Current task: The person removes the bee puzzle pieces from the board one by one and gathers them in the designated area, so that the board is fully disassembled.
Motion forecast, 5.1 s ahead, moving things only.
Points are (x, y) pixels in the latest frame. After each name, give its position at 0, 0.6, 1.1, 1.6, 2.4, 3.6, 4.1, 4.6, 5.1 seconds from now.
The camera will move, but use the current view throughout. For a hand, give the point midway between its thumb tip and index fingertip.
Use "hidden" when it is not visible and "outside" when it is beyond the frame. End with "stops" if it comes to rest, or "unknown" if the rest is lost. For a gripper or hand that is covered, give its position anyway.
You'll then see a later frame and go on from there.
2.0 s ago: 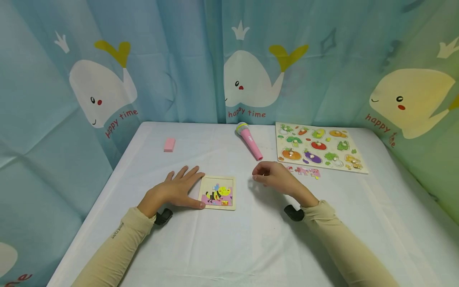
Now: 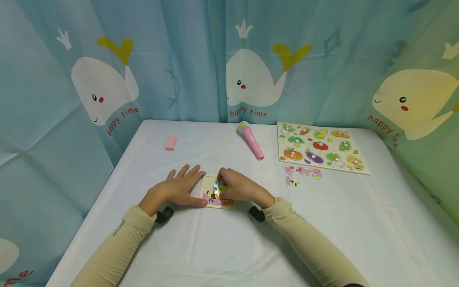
bee striped body puzzle piece with blue wing: (217, 190) (218, 190) (227, 186) (242, 183) (275, 179) (306, 183) stops
right hand: (228, 190) (230, 184) (240, 180) (254, 179) (287, 174) (319, 179) (318, 180) (315, 174) (293, 173)

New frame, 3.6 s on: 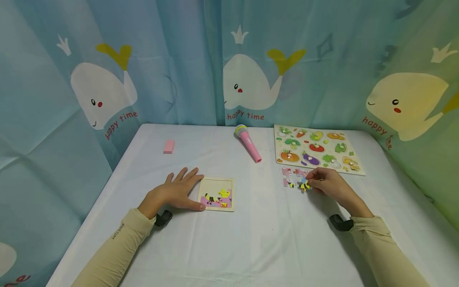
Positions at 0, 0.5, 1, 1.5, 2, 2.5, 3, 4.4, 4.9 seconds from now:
right hand: (316, 181) (314, 181) (312, 175) (290, 174) (269, 179) (251, 184) (238, 190) (234, 192) (241, 185)

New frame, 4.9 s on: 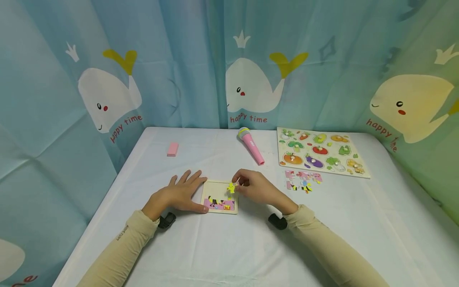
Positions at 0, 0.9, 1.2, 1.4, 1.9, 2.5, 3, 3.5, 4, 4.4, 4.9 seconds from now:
yellow bee head puzzle piece: (233, 188) (270, 178) (278, 178) (288, 177) (309, 177) (320, 186) stops
right hand: (244, 187) (281, 177) (289, 176) (300, 175) (321, 174) (332, 182) (333, 186) (320, 179) (295, 178) (280, 179) (256, 186)

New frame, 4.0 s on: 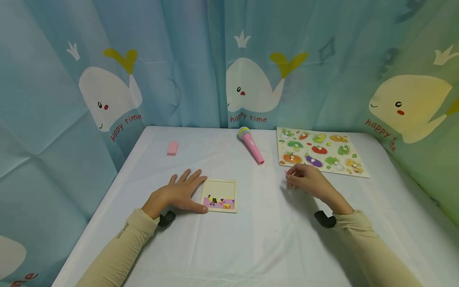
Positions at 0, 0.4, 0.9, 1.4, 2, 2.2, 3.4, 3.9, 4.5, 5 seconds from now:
pink corner puzzle piece with bee tail: (209, 202) (209, 202) (209, 202) (209, 202) (209, 202) (209, 202) (208, 199) (222, 195) (237, 193) (250, 190)
right hand: (295, 177) (280, 178) (256, 185) (236, 192) (224, 198) (223, 199) (218, 195) (232, 191) (249, 188) (260, 187)

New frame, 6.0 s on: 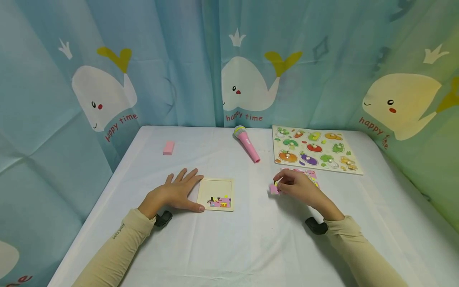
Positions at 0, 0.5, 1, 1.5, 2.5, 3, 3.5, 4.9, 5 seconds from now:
pink corner puzzle piece with bee tail: (275, 188) (288, 192) stops
pink edge puzzle piece with black bee legs: (214, 203) (214, 203) (214, 203) (214, 203) (214, 203) (214, 203) (214, 203) (226, 201) (229, 200)
right hand: (285, 185) (297, 189) (297, 191) (283, 188) (240, 194) (229, 198) (229, 202) (241, 198) (245, 197)

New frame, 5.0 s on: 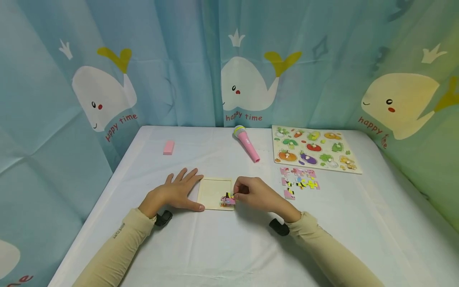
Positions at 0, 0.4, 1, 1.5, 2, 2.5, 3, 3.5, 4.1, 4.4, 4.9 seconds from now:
pink edge puzzle piece with black bee legs: (229, 199) (243, 195) (266, 192) (286, 189) (298, 189) (304, 195) stops
right hand: (244, 196) (259, 193) (280, 189) (298, 186) (310, 185) (315, 192) (304, 186) (277, 183) (252, 189) (243, 192) (231, 197)

